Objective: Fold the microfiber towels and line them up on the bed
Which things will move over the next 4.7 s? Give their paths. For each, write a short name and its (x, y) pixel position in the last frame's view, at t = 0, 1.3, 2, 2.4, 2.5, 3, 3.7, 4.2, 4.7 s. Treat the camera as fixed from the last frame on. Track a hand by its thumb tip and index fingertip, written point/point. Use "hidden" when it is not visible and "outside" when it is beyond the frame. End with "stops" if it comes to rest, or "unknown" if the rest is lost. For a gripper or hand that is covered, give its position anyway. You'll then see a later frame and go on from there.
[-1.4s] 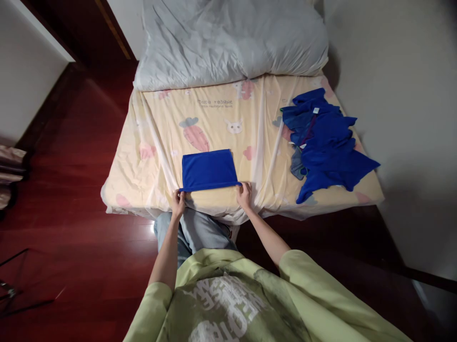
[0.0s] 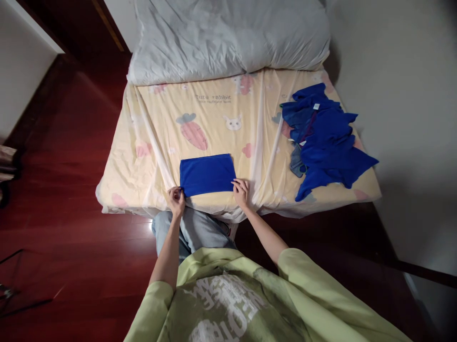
blue microfiber towel: (207, 175) (208, 180) (208, 181) (208, 177) (208, 175) (207, 172) (210, 173) (182, 163) (144, 155)
left hand: (182, 190)/(181, 189) (181, 189)/(181, 189) (184, 191)/(188, 190) (184, 188)/(184, 183) (182, 183)/(182, 180) (181, 171)/(180, 170) (186, 179)/(190, 173) (158, 190)/(165, 189) (153, 167)/(141, 162)
right hand: (235, 184)/(230, 183) (235, 182)/(235, 185) (235, 187)/(230, 182) (235, 181)/(233, 179) (234, 175)/(234, 177) (230, 168)/(235, 174) (229, 179)/(226, 174) (201, 146)/(197, 147) (124, 130)/(133, 130)

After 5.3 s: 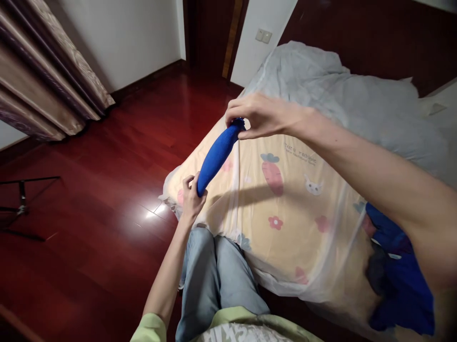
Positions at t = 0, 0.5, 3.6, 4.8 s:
blue microfiber towel: (217, 156) (194, 167) (196, 170) (196, 170)
blue microfiber towel: hidden hidden (280, 260) (221, 287)
left hand: (202, 190)/(200, 173) (183, 195)/(191, 188) (240, 268)/(239, 260) outside/(139, 334)
right hand: (237, 108)/(240, 119) (208, 146)/(206, 150) (251, 309)/(248, 288) (306, 301)/(301, 283)

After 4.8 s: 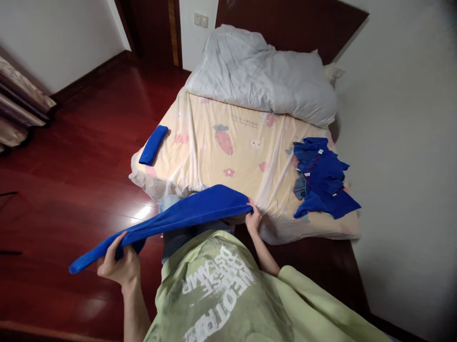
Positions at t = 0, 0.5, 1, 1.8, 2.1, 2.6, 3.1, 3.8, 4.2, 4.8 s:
blue microfiber towel: (184, 211) (185, 224) (198, 216) (206, 203) (205, 199) (219, 201) (243, 192) (247, 138) (232, 172) (231, 175)
left hand: (125, 238)/(124, 234) (119, 255)/(115, 239) (92, 223)/(91, 218) (82, 194)/(80, 189) (66, 192)/(63, 185) (89, 191)/(85, 185) (157, 153)/(156, 151) (172, 128)/(169, 127) (175, 174)/(175, 172) (172, 172)/(172, 170)
right hand: (250, 212)/(246, 204) (283, 198)/(281, 202) (292, 187)/(292, 184) (305, 179)/(303, 179) (308, 174)/(305, 173) (324, 181)/(321, 178) (329, 176)/(328, 177) (308, 169)/(309, 170) (279, 196)/(280, 197) (281, 191)/(283, 188)

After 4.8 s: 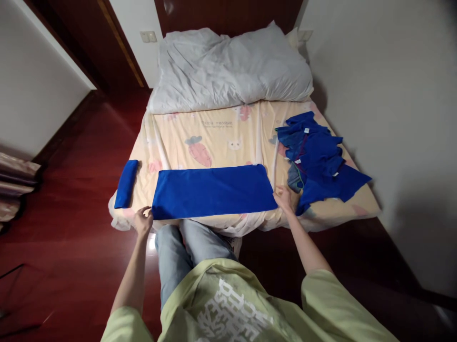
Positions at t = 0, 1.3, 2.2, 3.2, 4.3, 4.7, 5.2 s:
blue microfiber towel: (214, 192) (211, 189) (212, 189) (182, 165) (205, 229) (215, 201) (210, 165)
left hand: (151, 210)/(151, 207) (163, 170)/(162, 169) (219, 209)/(217, 215) unknown
right hand: (274, 193)/(275, 188) (263, 161)/(261, 159) (210, 170)/(212, 170) (210, 118)/(210, 118) (275, 187)/(276, 169) (257, 152)/(265, 148) (252, 177)/(256, 174)

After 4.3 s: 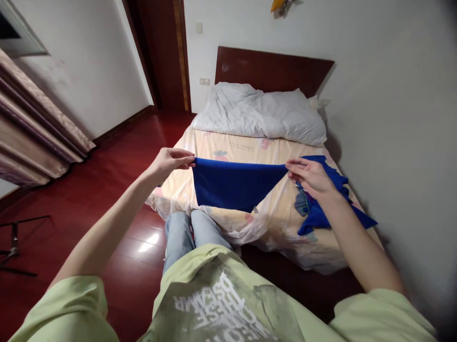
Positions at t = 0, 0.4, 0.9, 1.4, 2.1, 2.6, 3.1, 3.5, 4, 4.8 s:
blue microfiber towel: (234, 184) (237, 183) (237, 162) (232, 187) stops
left hand: (198, 157)/(193, 156) (215, 149)/(209, 151) (211, 165)/(209, 165) (208, 200)/(206, 200) (208, 203)/(205, 205) (207, 204)/(204, 207) (214, 191)/(209, 195) (217, 173)/(214, 175) (214, 165)/(214, 166) (218, 192)/(216, 185)
right hand: (284, 165)/(286, 163) (275, 156)/(280, 156) (267, 177)/(269, 179) (249, 206)/(251, 209) (251, 208)/(252, 207) (251, 210)/(253, 208) unknown

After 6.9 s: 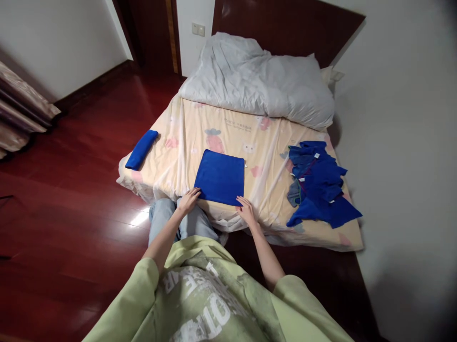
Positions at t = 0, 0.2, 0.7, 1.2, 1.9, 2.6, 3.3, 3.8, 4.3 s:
left hand: (196, 200)/(203, 194) (194, 199)/(202, 192) (193, 193)/(200, 191) (197, 180)/(198, 181) (196, 178)/(197, 180) (196, 179)/(196, 180) (197, 180)/(198, 179) (201, 184)/(206, 182) (201, 187)/(205, 180)
right hand: (240, 208)/(234, 199) (240, 206)/(235, 197) (243, 203)/(238, 196) (244, 190)/(242, 191) (245, 188)/(242, 189) (246, 188)/(243, 189) (246, 187)/(244, 187) (245, 191)/(239, 188) (242, 198)/(240, 187)

